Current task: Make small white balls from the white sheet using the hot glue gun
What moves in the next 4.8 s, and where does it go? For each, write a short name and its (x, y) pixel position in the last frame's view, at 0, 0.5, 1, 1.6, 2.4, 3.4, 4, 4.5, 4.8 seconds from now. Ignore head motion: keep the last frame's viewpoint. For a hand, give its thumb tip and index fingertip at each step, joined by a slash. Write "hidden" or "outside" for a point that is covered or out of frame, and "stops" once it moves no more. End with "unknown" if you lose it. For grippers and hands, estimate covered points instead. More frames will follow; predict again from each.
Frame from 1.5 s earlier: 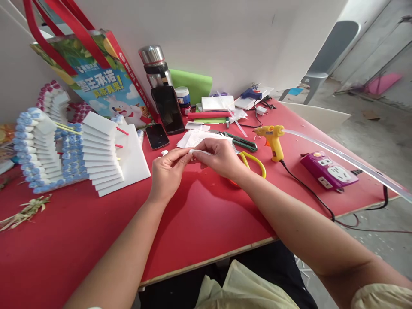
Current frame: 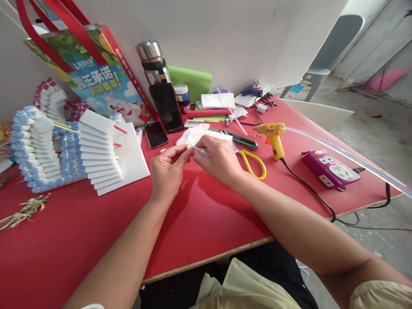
small piece of white tissue: (196, 150) (194, 150) (194, 149) (190, 152) (202, 159) (197, 151) stops
right hand: (196, 152)/(200, 155) (198, 152)/(200, 157) (198, 153)/(202, 158) (194, 155)/(195, 159) (199, 140)/(192, 154) (193, 152)/(197, 155) stops

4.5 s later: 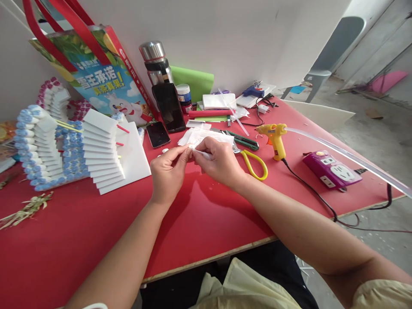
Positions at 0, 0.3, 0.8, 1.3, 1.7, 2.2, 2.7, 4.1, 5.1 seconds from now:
left hand: (192, 151)/(194, 145) (193, 153)/(193, 148) (194, 152)/(195, 147) (194, 152)/(194, 148) (196, 154)/(192, 151) (192, 153)/(191, 151) (194, 152)/(190, 150) (201, 159)/(193, 156) (195, 155)/(200, 149)
right hand: (195, 153)/(199, 157) (195, 152)/(200, 156) (194, 153)/(200, 157) (193, 154)/(199, 158) (196, 157)/(196, 159) (197, 143)/(193, 154) (192, 154)/(198, 155) (195, 157)/(200, 162) (195, 150)/(197, 159)

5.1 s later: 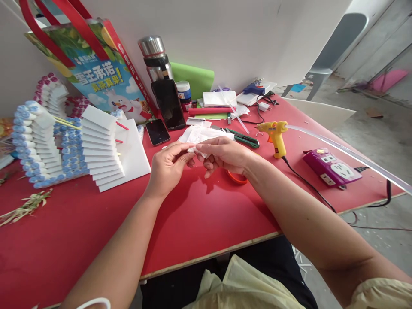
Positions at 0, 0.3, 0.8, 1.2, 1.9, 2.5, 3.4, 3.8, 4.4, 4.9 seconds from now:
left hand: (195, 152)/(199, 147) (197, 151)/(196, 145) (199, 154)/(194, 149) (200, 155)/(197, 148) (199, 153)/(197, 147) (194, 151)/(196, 146) (197, 149)/(194, 145) (195, 150)/(193, 144) (196, 152)/(192, 147) (198, 155)/(188, 154)
right hand: (195, 147)/(197, 156) (195, 148)/(199, 155) (199, 153)/(198, 159) (200, 154)/(202, 163) (195, 150)/(197, 158) (198, 141)/(191, 148) (200, 149)/(203, 155) (195, 148)/(199, 154) (196, 153)/(196, 159) (199, 156)/(193, 161)

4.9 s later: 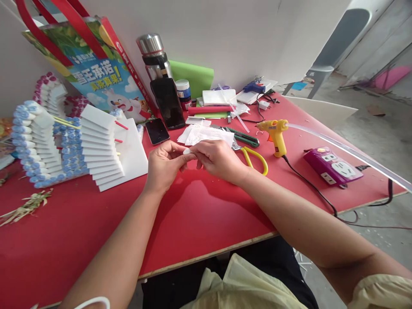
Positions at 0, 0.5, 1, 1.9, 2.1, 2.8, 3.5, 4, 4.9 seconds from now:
left hand: (198, 155)/(187, 153) (198, 155)/(194, 148) (194, 150)/(197, 145) (196, 154)/(201, 148) (193, 151)/(198, 147) (195, 155)/(201, 149) (197, 155)/(200, 149) (196, 154)/(198, 147) (196, 153)/(196, 147)
right hand: (198, 155)/(193, 161) (193, 153)/(192, 161) (193, 146)/(198, 156) (200, 152)/(201, 148) (197, 141)/(199, 150) (197, 151)/(197, 156) (195, 154)/(200, 157) (198, 154)/(199, 157) (193, 153)/(198, 153)

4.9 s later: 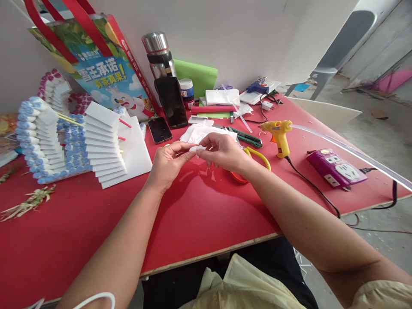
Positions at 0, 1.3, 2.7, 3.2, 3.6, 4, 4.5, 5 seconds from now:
right hand: (196, 152)/(201, 151) (199, 147)/(203, 151) (201, 152)/(200, 155) (197, 147)/(201, 155) (197, 148)/(203, 154) (202, 144)/(203, 151) (202, 150)/(205, 154) (208, 150)/(196, 152)

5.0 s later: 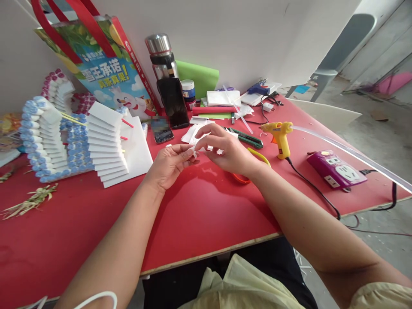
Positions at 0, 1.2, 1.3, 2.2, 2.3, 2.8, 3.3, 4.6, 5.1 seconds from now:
right hand: (209, 151)/(198, 152) (203, 151)/(202, 156) (202, 151)/(201, 155) (202, 152)/(203, 154) (201, 154)/(204, 155) (200, 151)/(202, 153) (204, 141)/(205, 147) (205, 149)/(206, 153) (202, 151)/(201, 155)

